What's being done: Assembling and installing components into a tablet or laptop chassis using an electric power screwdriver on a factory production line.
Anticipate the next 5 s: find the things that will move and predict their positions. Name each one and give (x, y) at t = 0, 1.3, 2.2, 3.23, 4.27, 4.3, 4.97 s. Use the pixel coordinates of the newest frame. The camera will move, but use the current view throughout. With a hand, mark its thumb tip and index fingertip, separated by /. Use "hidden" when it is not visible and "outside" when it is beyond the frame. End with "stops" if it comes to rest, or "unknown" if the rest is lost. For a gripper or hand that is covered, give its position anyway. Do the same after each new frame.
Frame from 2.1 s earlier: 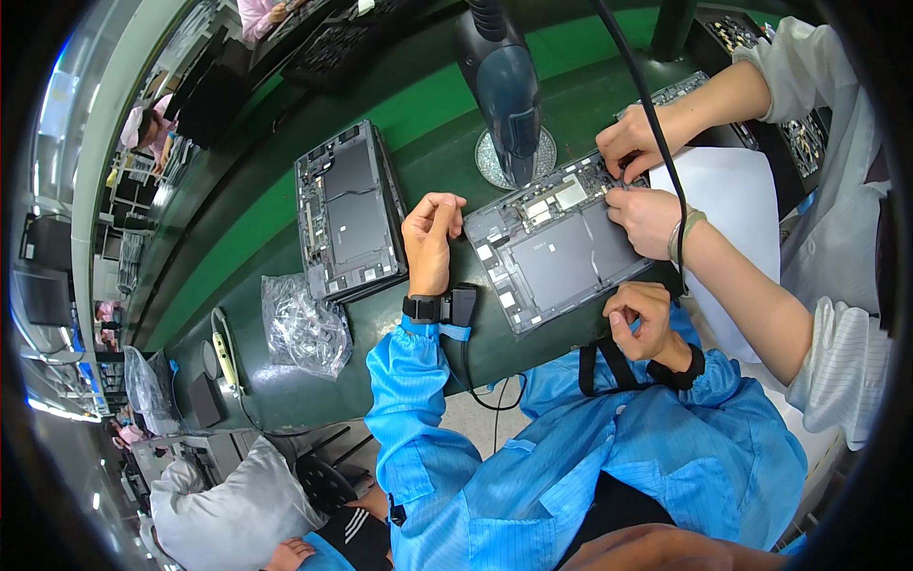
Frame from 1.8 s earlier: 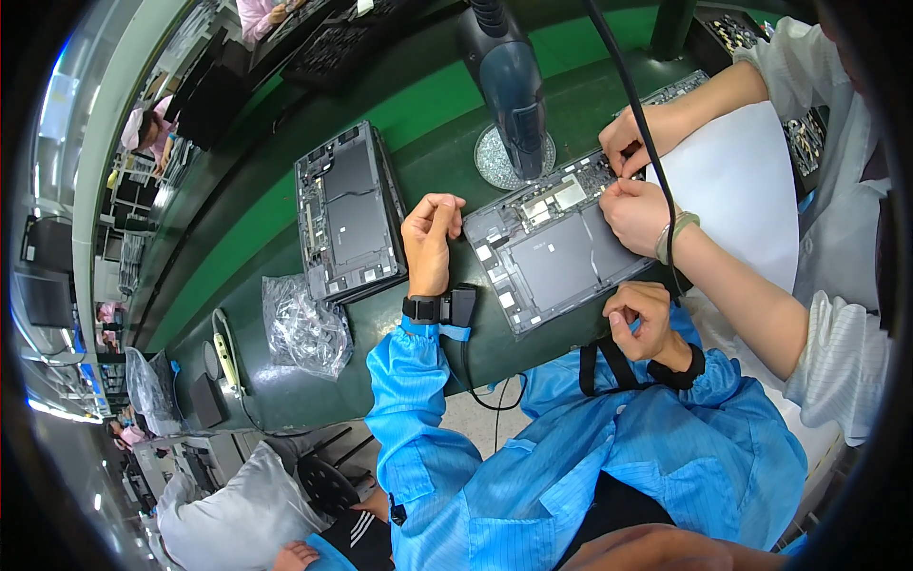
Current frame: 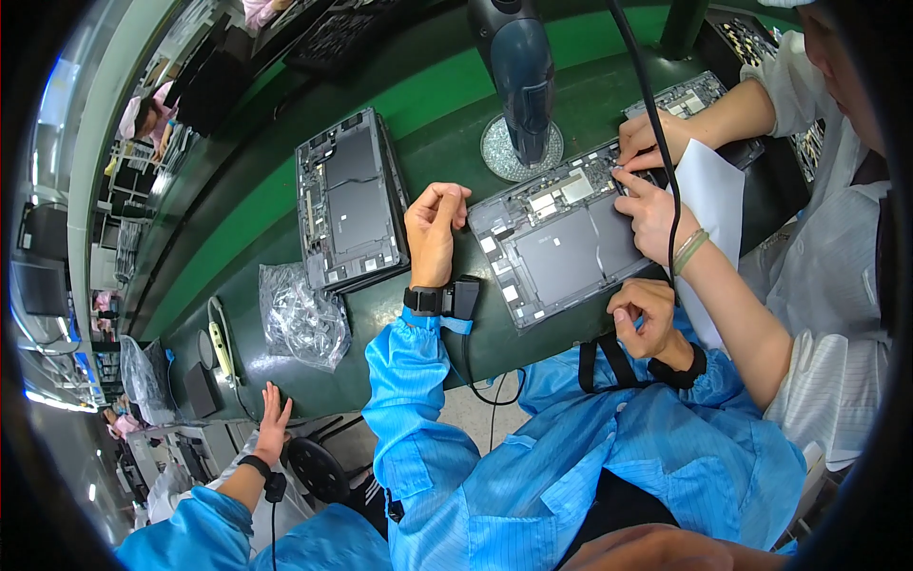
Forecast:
black electric screwdriver: (518, 64) (518, 64) (658, 27) outside (633, 18) (633, 19) (627, 22)
round dish of screws: (521, 147) (521, 147) (521, 147) (536, 130) (579, 99) stops
left hand: (455, 191)/(469, 197) (456, 188)/(470, 194) (460, 189)/(473, 193) (524, 172)/(505, 108) (466, 191)/(463, 180) (465, 194)/(461, 181) (456, 193)/(464, 188)
right hand: (618, 314)/(620, 316) (611, 301)/(615, 248) outside outside/(638, 6) (600, 32)/(592, 39) (599, 33)/(591, 39) (593, 39)/(590, 47)

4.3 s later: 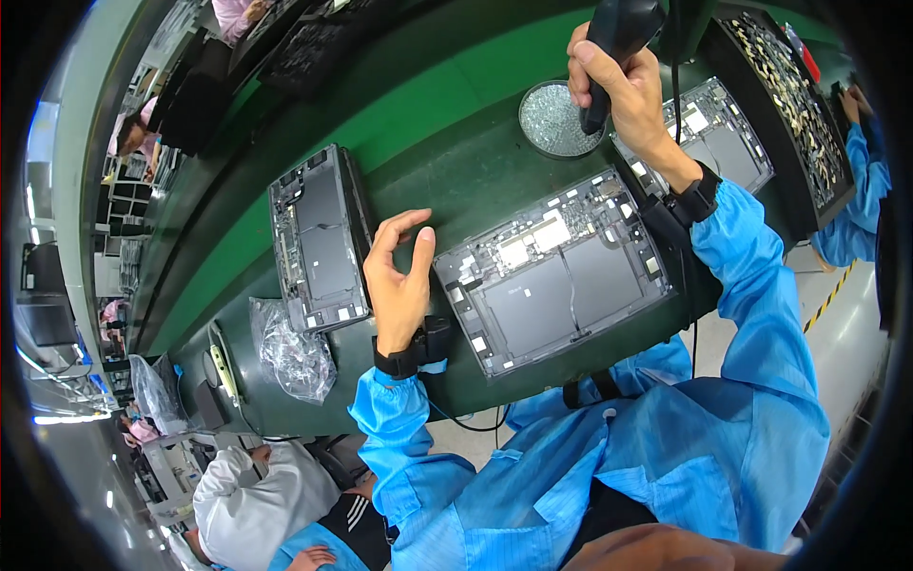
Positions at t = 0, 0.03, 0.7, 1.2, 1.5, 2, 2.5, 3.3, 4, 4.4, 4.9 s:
black electric screwdriver: (622, 29) (622, 29) (618, 35) (619, 36) (621, 39) (625, 37) (628, 39) (734, 100) (695, 105) stops
right hand: (579, 49)/(570, 55) (577, 50)/(570, 56) (570, 59)/(569, 65) (571, 57)/(568, 65) (570, 60)/(569, 67) (574, 59)/(571, 66) (572, 62)/(570, 69) (697, 119)/(660, 103) (646, 130)/(620, 119) (634, 133)/(608, 123) (625, 138)/(602, 129)

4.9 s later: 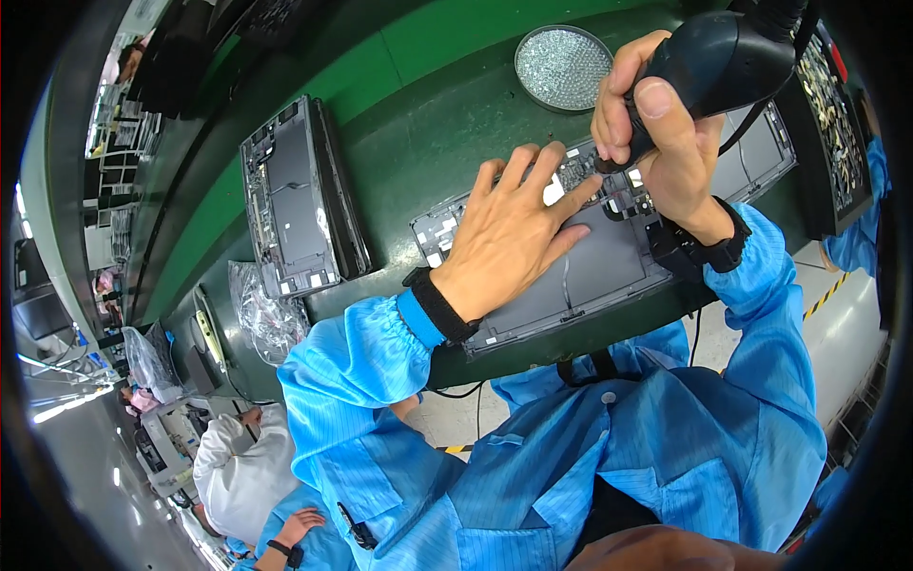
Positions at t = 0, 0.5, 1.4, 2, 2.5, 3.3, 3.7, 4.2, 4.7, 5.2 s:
black electric screwdriver: (716, 66) (726, 77) (723, 90) (715, 89) (706, 88) (717, 71) outside outside outside outside
left hand: (584, 236)/(598, 187) (584, 236)/(597, 186) (584, 233)/(598, 184) (583, 232)/(597, 184) (579, 231)/(597, 183) (579, 234)/(600, 182) (577, 241)/(600, 185) (579, 240)/(599, 183) (580, 239)/(598, 182) (566, 96)/(557, 69)
right hand: (647, 94)/(616, 80) (664, 96)/(626, 84) (656, 107)/(625, 93) (641, 107)/(616, 98) (624, 117)/(606, 105) (645, 80)/(609, 65) outside outside/(570, 7) outside outside

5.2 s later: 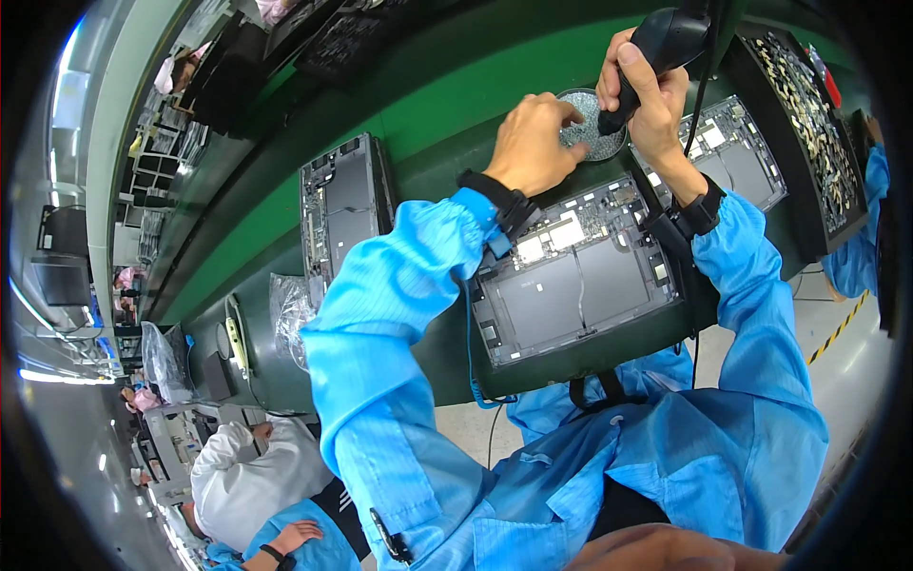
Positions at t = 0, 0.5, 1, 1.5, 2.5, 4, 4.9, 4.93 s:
black electric screwdriver: (665, 41) (664, 36) (641, 53) (640, 55) (720, 53) (709, 126) (725, 131) (726, 132)
left hand: (583, 150)/(576, 127) (584, 137)/(584, 125) (517, 177)/(515, 168) (499, 205)/(499, 197) (528, 228)/(530, 213) (596, 251)/(614, 219) stops
right hand: (621, 53)/(609, 57) (621, 53)/(616, 54) (593, 66)/(594, 80) (593, 72)/(596, 84) (671, 57)/(657, 55) (654, 147)/(641, 130) (671, 144)/(655, 127) (674, 143)/(658, 126)

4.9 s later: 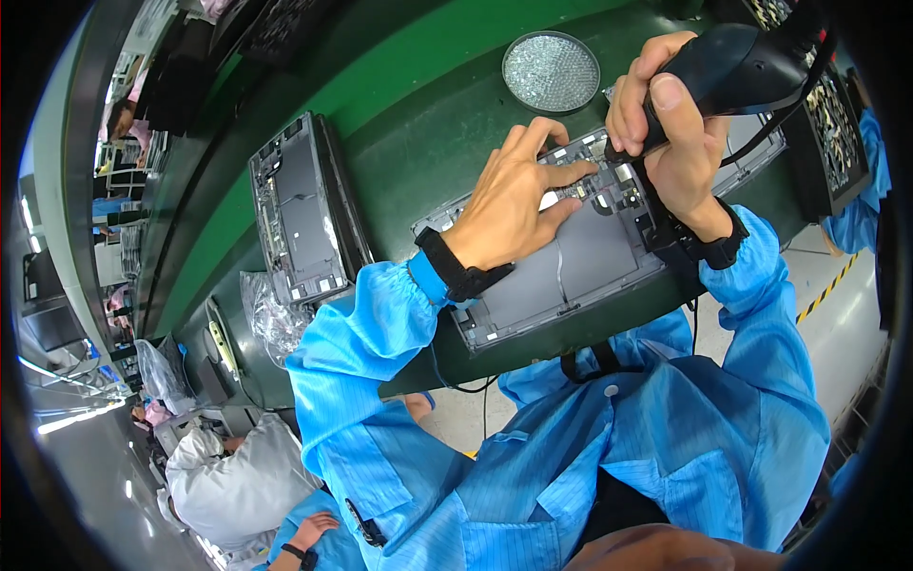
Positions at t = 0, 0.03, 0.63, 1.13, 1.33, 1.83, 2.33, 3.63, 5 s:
black electric screwdriver: (728, 73) (728, 73) (742, 72) (780, 101) (776, 101) (766, 103) (737, 81) (718, 73) (726, 79)
left hand: (576, 211)/(596, 175) (575, 211)/(596, 174) (581, 202)/(587, 166) (596, 187)/(591, 174) (595, 187)/(592, 174) (595, 185)/(596, 167) (583, 198)/(593, 174) (583, 187)/(591, 168) (594, 181)/(595, 164)
right hand: (659, 87)/(635, 67) (662, 86)/(639, 66) (685, 79)/(656, 63) (736, 103)/(690, 77) (725, 106)/(682, 81) (699, 111)/(666, 87) (669, 95)/(647, 72) (644, 92)/(628, 71) (660, 80)/(646, 80)

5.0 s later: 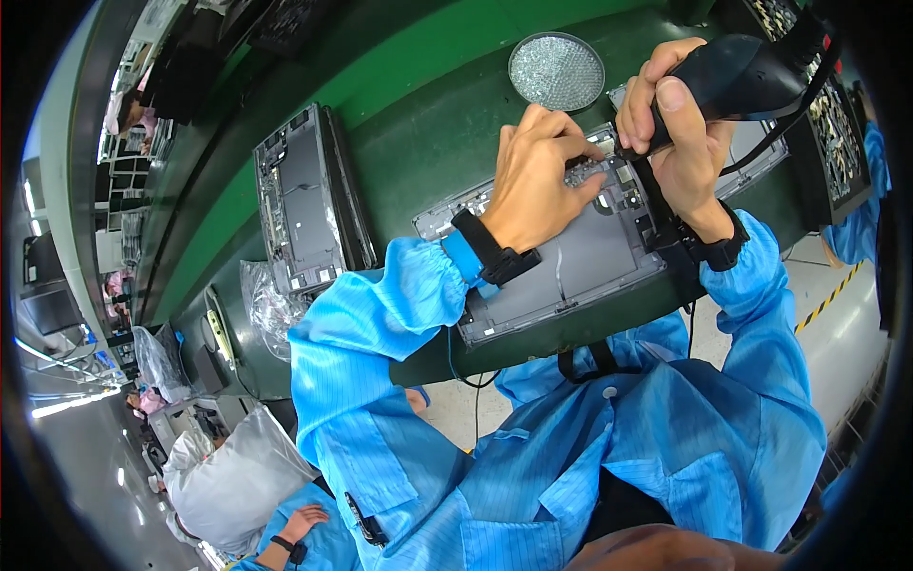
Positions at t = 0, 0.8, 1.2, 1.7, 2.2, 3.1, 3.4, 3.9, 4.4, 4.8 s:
black electric screwdriver: (728, 81) (755, 87) (789, 97) (827, 157) (823, 175) (797, 166) (784, 117) (760, 81) (772, 93) (777, 94)
left hand: (596, 181)/(597, 163) (592, 153)/(589, 145) (550, 162)/(552, 151) (582, 201)/(578, 189) (577, 206)/(579, 192) (588, 208)/(580, 193) (570, 199)/(572, 158) (584, 192)/(594, 164) (591, 160)/(597, 138) (588, 179)/(586, 160)
right hand: (663, 81)/(649, 80) (686, 77)/(673, 90) (735, 86)/(707, 77) (787, 166)/(716, 110) (781, 196)/(701, 126) (725, 196)/(669, 127) (719, 133)/(682, 97) (701, 84)/(675, 89) (716, 100)/(684, 81) (725, 104)/(690, 81)

